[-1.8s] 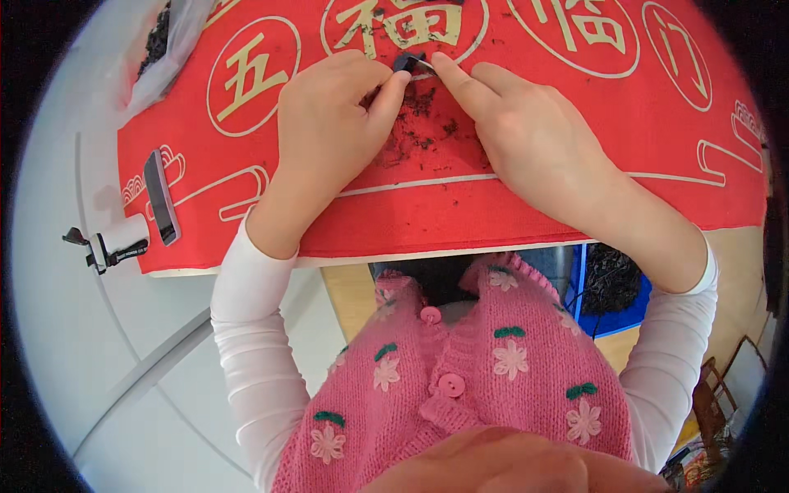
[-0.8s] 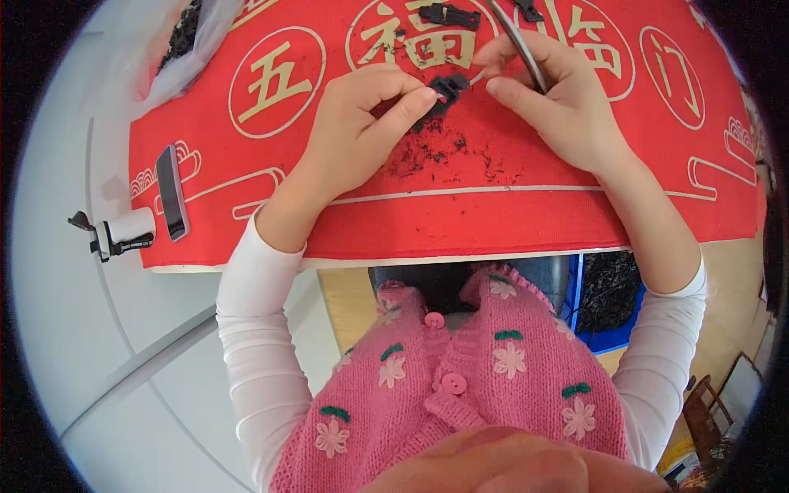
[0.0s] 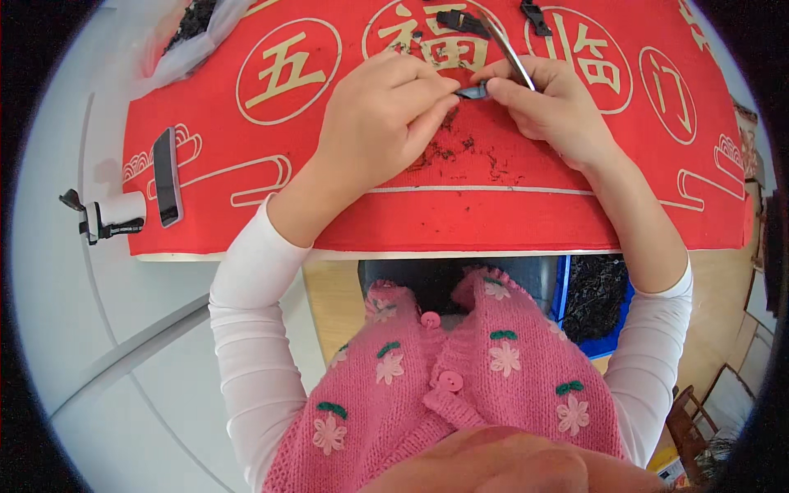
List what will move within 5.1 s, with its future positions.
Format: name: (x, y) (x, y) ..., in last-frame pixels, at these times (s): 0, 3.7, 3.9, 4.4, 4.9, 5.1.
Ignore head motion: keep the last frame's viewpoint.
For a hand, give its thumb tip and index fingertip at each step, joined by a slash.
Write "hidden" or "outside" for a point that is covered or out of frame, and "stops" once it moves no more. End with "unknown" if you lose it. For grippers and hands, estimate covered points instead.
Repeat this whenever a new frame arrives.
black plastic buckle: (469, 92) (436, 92) (437, 91) (440, 89) (434, 81) (432, 74)
metal utility knife: (509, 53) (472, 91) (473, 87) (480, 82) (512, 64) (551, 61)
left hand: (442, 98)/(443, 85) (431, 94)/(433, 92) (429, 94)/(431, 89) (427, 96)/(427, 87) (411, 86)/(413, 74) (410, 83)/(415, 72)
right hand: (499, 89)/(484, 82) (501, 103)/(472, 78) (504, 99)/(474, 76) (508, 94)/(479, 70) (545, 76)/(526, 65) (573, 70)/(557, 52)

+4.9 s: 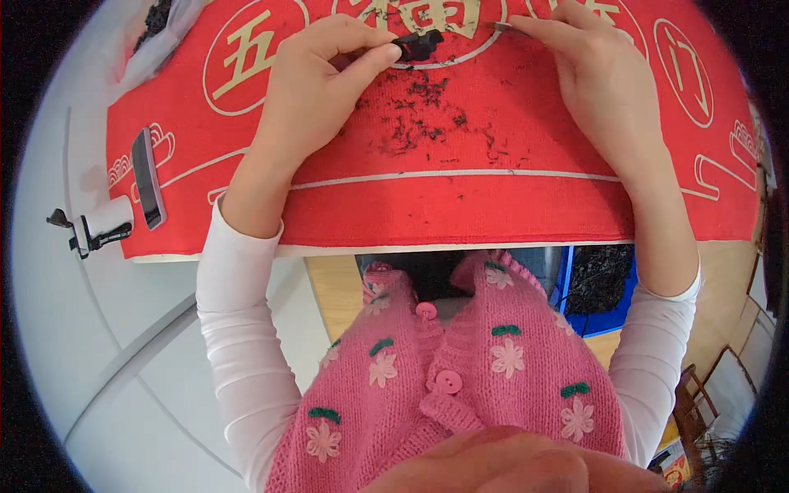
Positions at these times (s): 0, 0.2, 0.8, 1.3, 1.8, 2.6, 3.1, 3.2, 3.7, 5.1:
black plastic buckle: (415, 47) (413, 40) (421, 43) (441, 54) (470, 75) (476, 59) (458, 42) (458, 41) (452, 96) (449, 111)
metal utility knife: (508, 26) (554, 23) (518, 20) (547, 30) (532, 43) (555, 39) (541, 49) (541, 49) (555, 34) (475, 81)
left hand: (388, 55)/(391, 42) (387, 52)/(392, 38) (395, 55)/(407, 45) (414, 68)/(422, 62) (443, 101)/(451, 81) (429, 91)/(451, 56) (410, 55)/(411, 24) (408, 51)/(411, 24) (414, 76)/(429, 65) (430, 89)/(442, 78)
right hand: (547, 39)/(525, 27) (580, 33)/(560, 14) (527, 25)/(506, 4) (527, 39)/(502, 22) (507, 58)/(496, 52) (521, 49)/(507, 38) (516, 68)/(504, 54) (516, 67)/(504, 54) (534, 36)/(517, 35) (483, 91)/(483, 80)

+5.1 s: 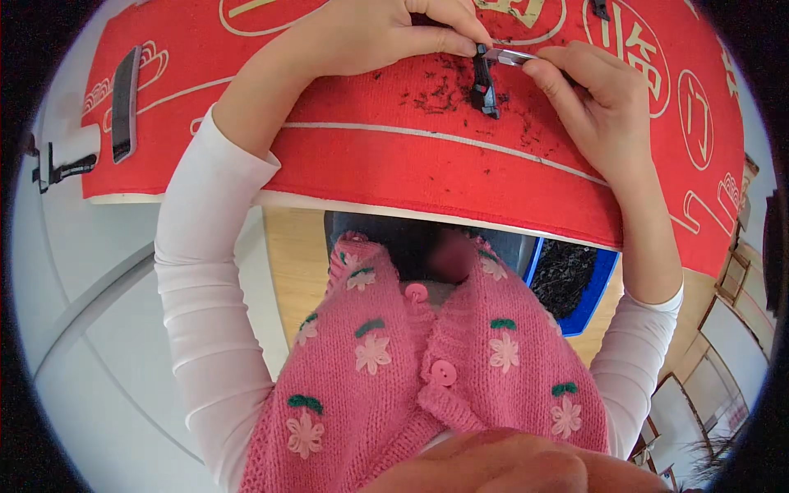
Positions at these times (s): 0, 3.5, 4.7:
metal utility knife: (525, 59) (528, 75) (528, 80)

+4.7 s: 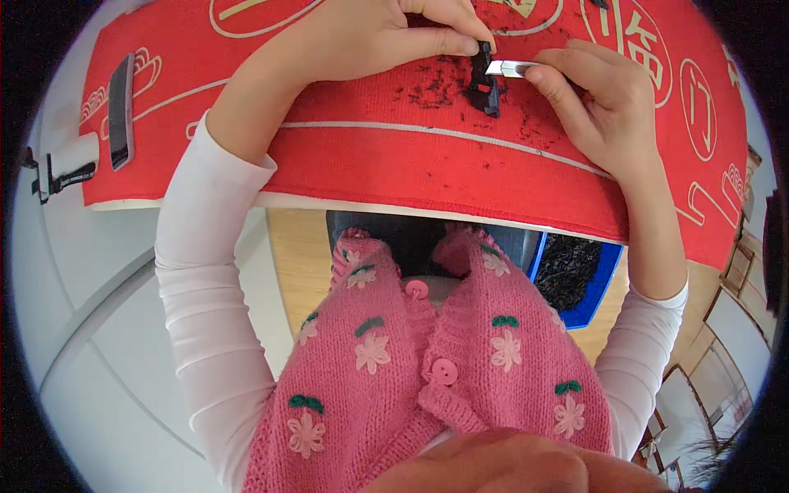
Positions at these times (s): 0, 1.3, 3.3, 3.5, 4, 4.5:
black plastic buckle: (485, 80) (482, 82) (482, 78) (482, 79) (486, 79) (517, 57)
metal utility knife: (524, 70) (553, 67) hidden (524, 78) (564, 44) (587, 54)
left hand: (473, 55)/(484, 55) (466, 54)/(477, 53) (456, 51)/(469, 48) (456, 52)/(469, 48) (460, 50)/(470, 48) (484, 51)/(489, 42)
right hand: (532, 72)/(535, 65) (556, 71)/(539, 55) unknown

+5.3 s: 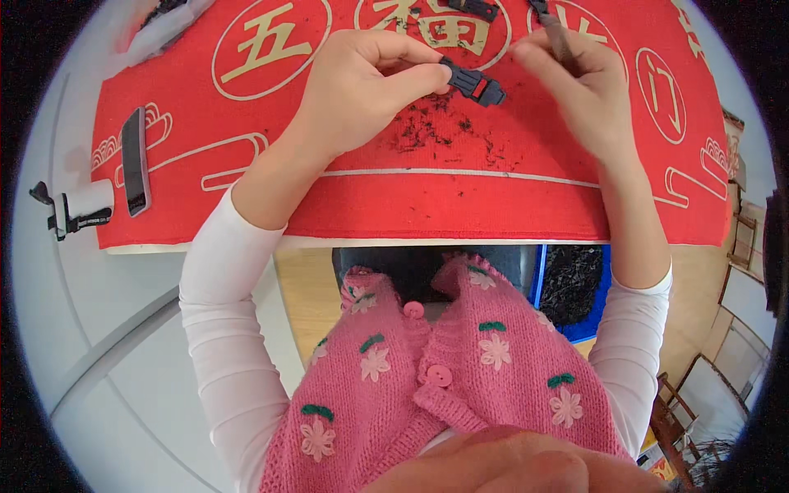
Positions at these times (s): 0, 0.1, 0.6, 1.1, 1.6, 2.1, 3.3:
black plastic buckle: (471, 83) (477, 88) (479, 90) (472, 80) (476, 72) (447, 102) (459, 112)
metal utility knife: (561, 46) (544, 62) (533, 61) (563, 74) (553, 81) (514, 62) (475, 87)
left hand: (439, 78)/(443, 73) (445, 86)/(449, 81) (450, 85)/(454, 80) (439, 76)/(448, 58) (433, 71)/(451, 49) (426, 81)/(432, 78) (411, 89)/(413, 88)
right hand: (523, 49)/(515, 36) (504, 62)/(495, 49) (504, 58)/(503, 50) (502, 81)/(492, 45) (503, 88)/(500, 86) (519, 70)/(509, 78) (482, 88)/(482, 89)

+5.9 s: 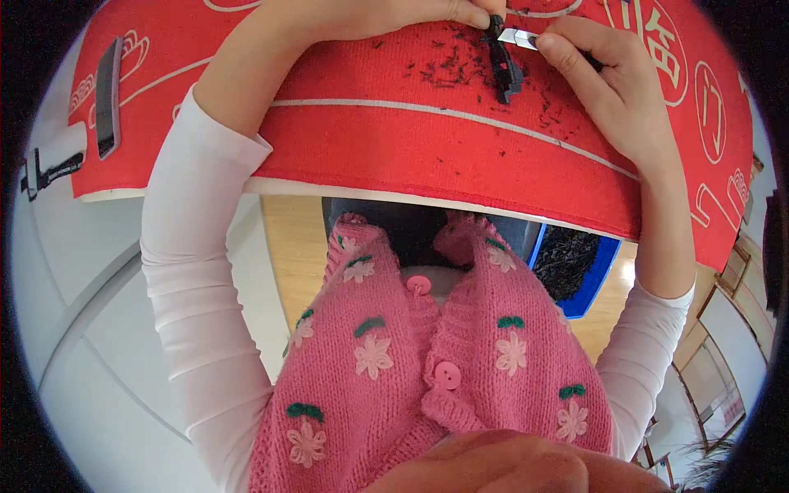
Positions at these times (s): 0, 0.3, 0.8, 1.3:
right hand: (545, 44)/(545, 49) (547, 45)/(547, 52) (546, 49)/(550, 61) (546, 54)/(547, 65)

